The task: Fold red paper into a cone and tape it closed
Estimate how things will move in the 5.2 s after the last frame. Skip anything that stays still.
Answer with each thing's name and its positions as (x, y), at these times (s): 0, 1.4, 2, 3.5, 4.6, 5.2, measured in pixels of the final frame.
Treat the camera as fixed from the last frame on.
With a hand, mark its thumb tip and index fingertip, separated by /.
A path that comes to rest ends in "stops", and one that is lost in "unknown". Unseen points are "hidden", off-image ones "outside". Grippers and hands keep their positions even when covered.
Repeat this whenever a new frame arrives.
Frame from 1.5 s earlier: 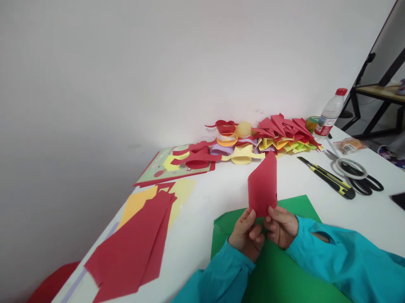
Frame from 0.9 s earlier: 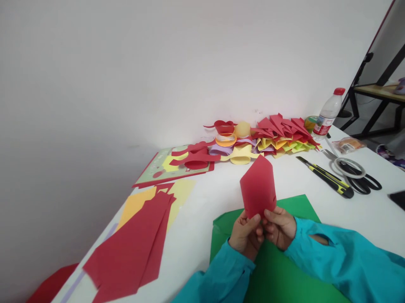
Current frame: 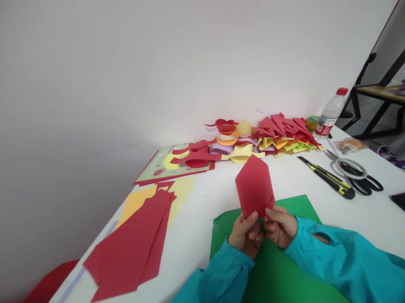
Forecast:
left hand: (257, 212)/(260, 213) (253, 206)/(252, 206) (250, 204)/(253, 202) (252, 204)/(254, 205) (253, 205)/(257, 200) (258, 209)/(256, 205)
right hand: (265, 209)/(265, 216) (265, 201)/(263, 213) (269, 200)/(264, 208) (268, 197)/(272, 216) (266, 201)/(264, 214) (266, 203)/(268, 218)

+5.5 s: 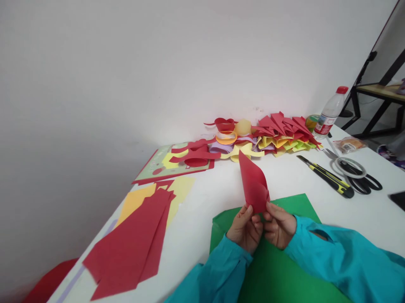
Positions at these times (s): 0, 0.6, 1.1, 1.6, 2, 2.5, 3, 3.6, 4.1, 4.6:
right hand: (264, 202)/(266, 215) (266, 201)/(266, 219) (270, 205)/(273, 219) (268, 202)/(269, 218) (267, 203)/(266, 218) (267, 202)/(266, 213) (265, 207)/(264, 216) (266, 198)/(266, 216) (266, 198)/(268, 215) (268, 194)/(270, 217)

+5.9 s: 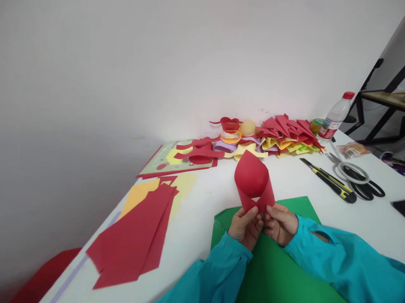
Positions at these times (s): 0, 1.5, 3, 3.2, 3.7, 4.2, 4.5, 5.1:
red paper cone: (254, 183) (254, 183) (259, 187) (261, 186) (261, 186) (264, 187) stops
left hand: (261, 207)/(256, 208) (261, 211)/(261, 212) (264, 215)/(265, 218) (263, 215)/(265, 212) (256, 214)/(260, 210) (259, 214)/(261, 209) (258, 210)/(260, 209) (258, 210)/(259, 209)
right hand: (267, 205)/(267, 214) (269, 204)/(269, 216) (274, 200)/(284, 221) (276, 199)/(284, 220) (274, 202)/(280, 219) (272, 202)/(275, 218) (271, 204)/(269, 216) (271, 203)/(267, 212)

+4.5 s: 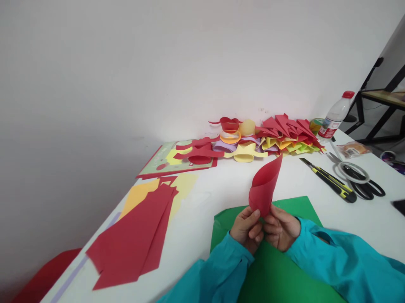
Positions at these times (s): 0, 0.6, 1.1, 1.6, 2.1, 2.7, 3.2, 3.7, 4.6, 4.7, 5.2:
red paper cone: (263, 189) (263, 190) (264, 188) (263, 188) (262, 187) (261, 187) (261, 187) (261, 186) (258, 185) (257, 185) (253, 188)

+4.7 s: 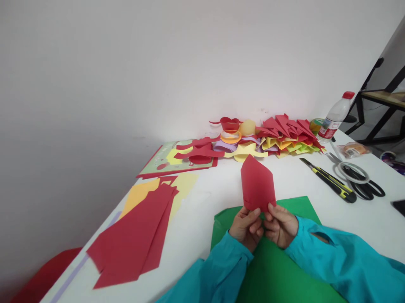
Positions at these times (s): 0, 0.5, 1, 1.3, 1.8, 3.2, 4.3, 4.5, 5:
left hand: (259, 209)/(257, 205) (260, 211)/(260, 208) (260, 211)/(260, 207) (261, 211)/(261, 208) (261, 210)/(259, 208) (260, 209)/(258, 208) (256, 205)/(255, 205) (257, 205)/(255, 205) (255, 201)/(258, 206)
right hand: (269, 202)/(269, 214) (269, 203)/(267, 213) (271, 202)/(268, 209) (270, 203)/(266, 211) (270, 204)/(266, 210) (270, 203)/(268, 213) (270, 201)/(268, 212) (270, 202)/(268, 213) (266, 210)/(263, 220)

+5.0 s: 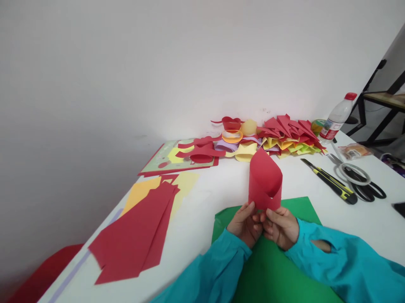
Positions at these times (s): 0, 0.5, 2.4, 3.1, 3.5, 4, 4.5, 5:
red paper cone: (265, 181) (257, 177) (269, 205) (268, 196) (268, 196) (264, 192) stops
left hand: (255, 200)/(258, 206) (244, 196)/(244, 192) (263, 210)/(273, 227) (263, 210)/(265, 228) (263, 210)/(266, 232) (262, 208)/(260, 221) (257, 204)/(257, 215) (257, 204)/(259, 213)
right hand: (266, 210)/(263, 219) (263, 211)/(270, 201) (266, 212)/(264, 219) (265, 212)/(267, 231) (265, 213)/(271, 237) (266, 207)/(268, 227) (266, 205)/(267, 219) (266, 205)/(269, 217)

